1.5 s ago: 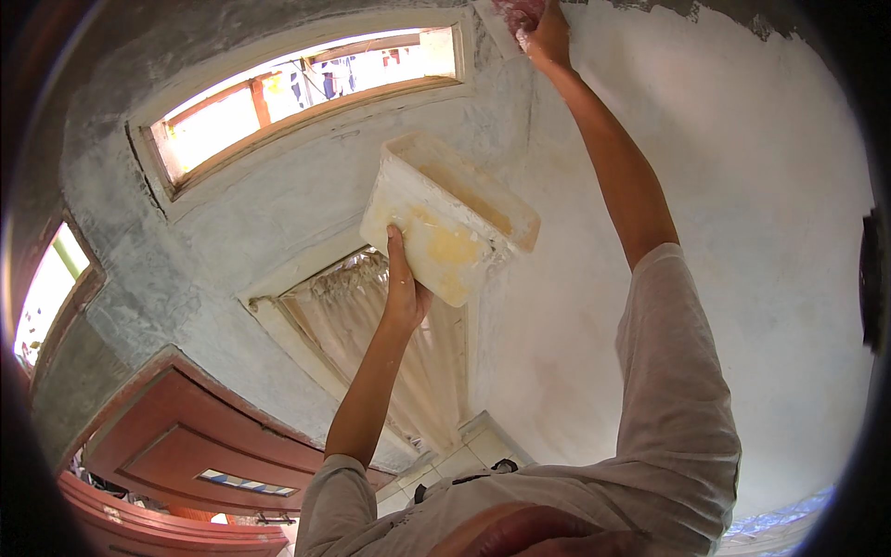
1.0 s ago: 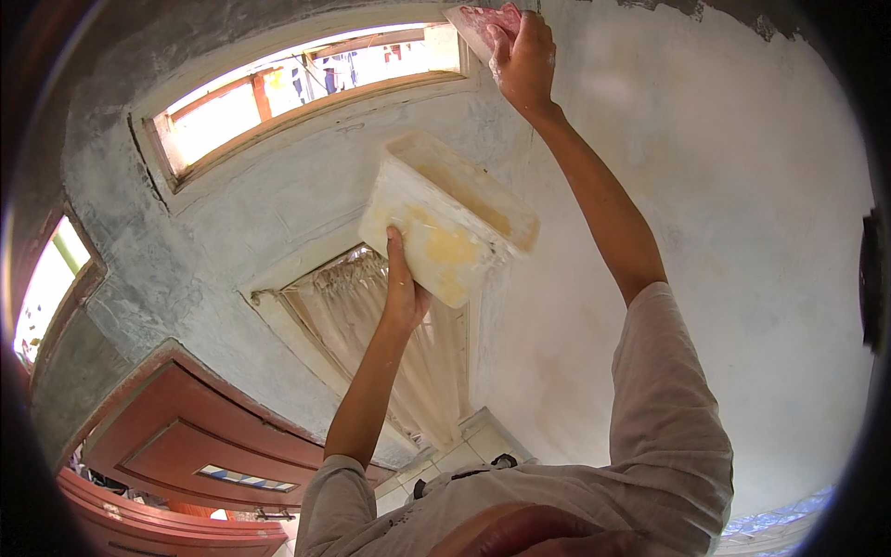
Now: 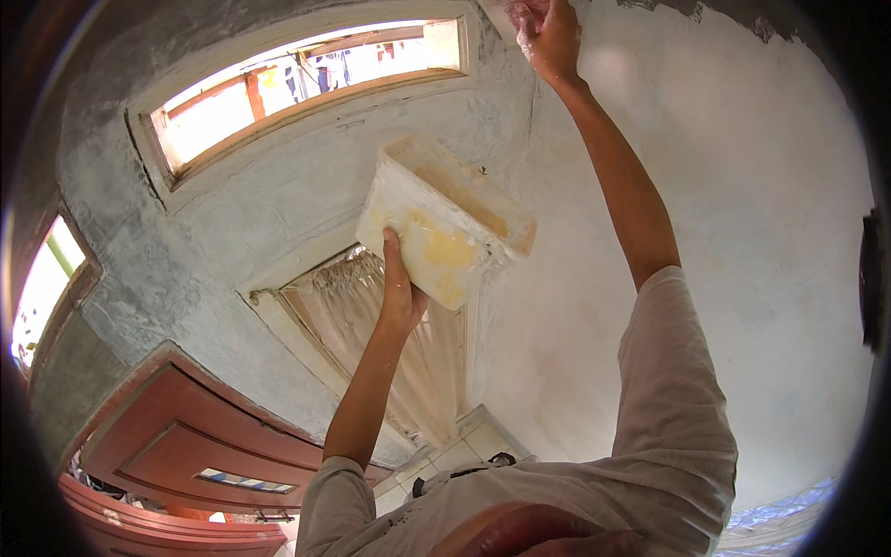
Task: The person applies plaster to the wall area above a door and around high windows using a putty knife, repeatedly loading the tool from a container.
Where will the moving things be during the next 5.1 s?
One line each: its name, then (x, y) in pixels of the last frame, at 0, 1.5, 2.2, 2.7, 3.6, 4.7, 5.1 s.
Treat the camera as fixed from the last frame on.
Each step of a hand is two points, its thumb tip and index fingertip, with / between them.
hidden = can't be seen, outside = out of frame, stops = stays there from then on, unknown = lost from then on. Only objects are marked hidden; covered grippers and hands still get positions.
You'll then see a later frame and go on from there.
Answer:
translucent plastic plaster tub: (443, 221) (439, 241) (382, 310) (386, 333) (400, 312) (429, 296) (425, 296)
red putty knife: (515, 14) outside outside outside outside (486, 47) (496, 60)
left hand: (386, 229)/(419, 215) (379, 252)/(411, 239) (330, 341)/(358, 311) (339, 361)/(367, 331) (347, 339)/(378, 313) (369, 319)/(400, 299) (379, 317)/(410, 298)
right hand: (520, 8)/outside outside outside outside outside outside (515, 70)/(504, 52)

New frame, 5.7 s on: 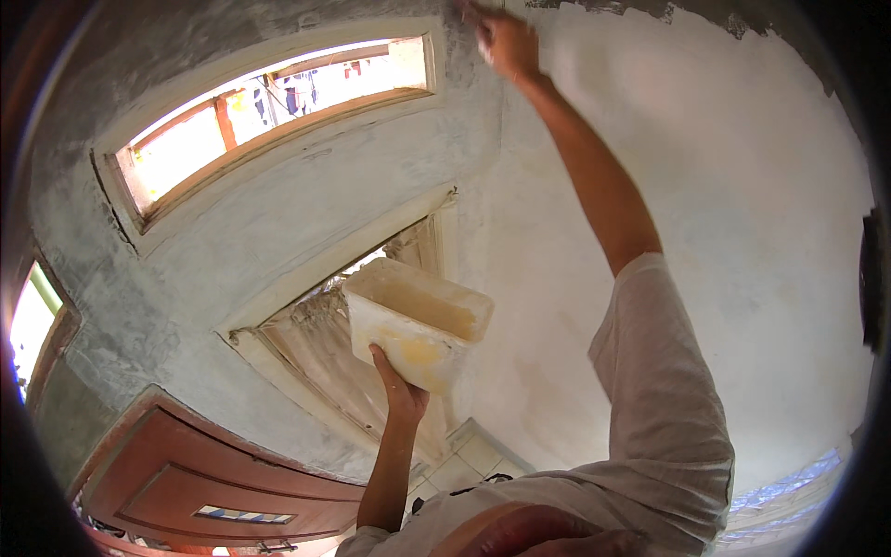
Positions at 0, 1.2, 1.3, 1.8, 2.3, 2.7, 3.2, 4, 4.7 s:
translucent plastic plaster tub: (415, 322) (410, 346) (406, 347) (405, 350) (435, 388) (487, 428) (501, 448) (516, 463) (524, 454)
red putty knife: (471, 17) (462, 91) (467, 90) (469, 55) (485, 358) (503, 422) (521, 445) (527, 476) (554, 459)
left hand: (369, 347)/(400, 327) (364, 369)/(393, 346) (361, 371)/(389, 348) (359, 370)/(388, 349) (381, 387)/(411, 370) (445, 417)/(479, 415) (465, 431)/(499, 434) (485, 441)/(514, 449) (493, 435)/(518, 433)
right hand: (488, 26)/(482, 11) (460, 80)/(480, 86) (466, 79)/(482, 87) (477, 45)/(481, 50) (496, 355)/(496, 343) (506, 422)/(509, 417) (520, 448)/(521, 446) (532, 467)/(536, 469) (554, 464)/(558, 466)

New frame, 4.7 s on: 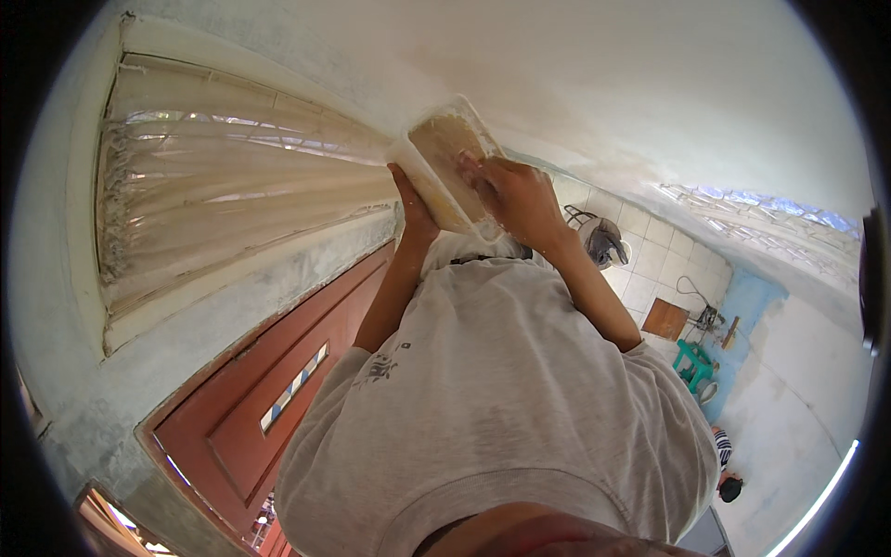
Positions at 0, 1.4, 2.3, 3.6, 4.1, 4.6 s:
translucent plastic plaster tub: (445, 167) (351, 169) (324, 180) (349, 176) (369, 175) (370, 160)
red putty knife: (472, 171) outside outside (354, 157) (358, 176) (366, 161)
left hand: (389, 166)/(428, 143) (300, 213)/(325, 172) (291, 224)/(309, 183) (294, 212)/(318, 168) (316, 201)/(345, 164) (309, 186)/(342, 151)
right hand: (473, 180)/(483, 179) outside outside (355, 154)/(359, 143) (357, 178)/(361, 166) (374, 157)/(376, 144)

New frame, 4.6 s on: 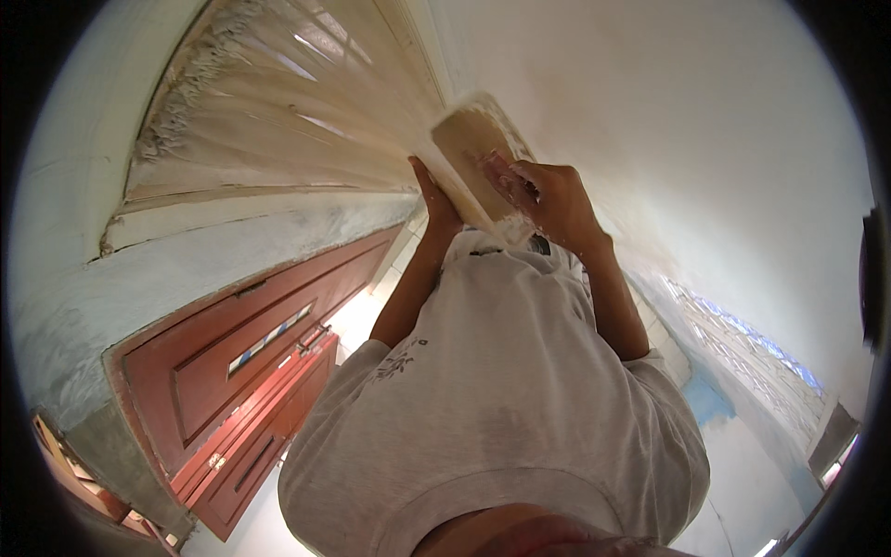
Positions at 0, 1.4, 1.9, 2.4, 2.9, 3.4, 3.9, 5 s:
translucent plastic plaster tub: (476, 164) (447, 81) (436, 105) (433, 115) (430, 117) (444, 145) (459, 160) outside
red putty knife: (501, 177) hidden hidden hidden hidden (463, 142) (467, 169) hidden
left hand: (407, 160)/(448, 140) (384, 110)/(425, 79) (375, 135)/(411, 103) (374, 146)/(409, 109) (372, 146)/(406, 111) (369, 162)/(408, 125) (389, 170)/(433, 135) outside

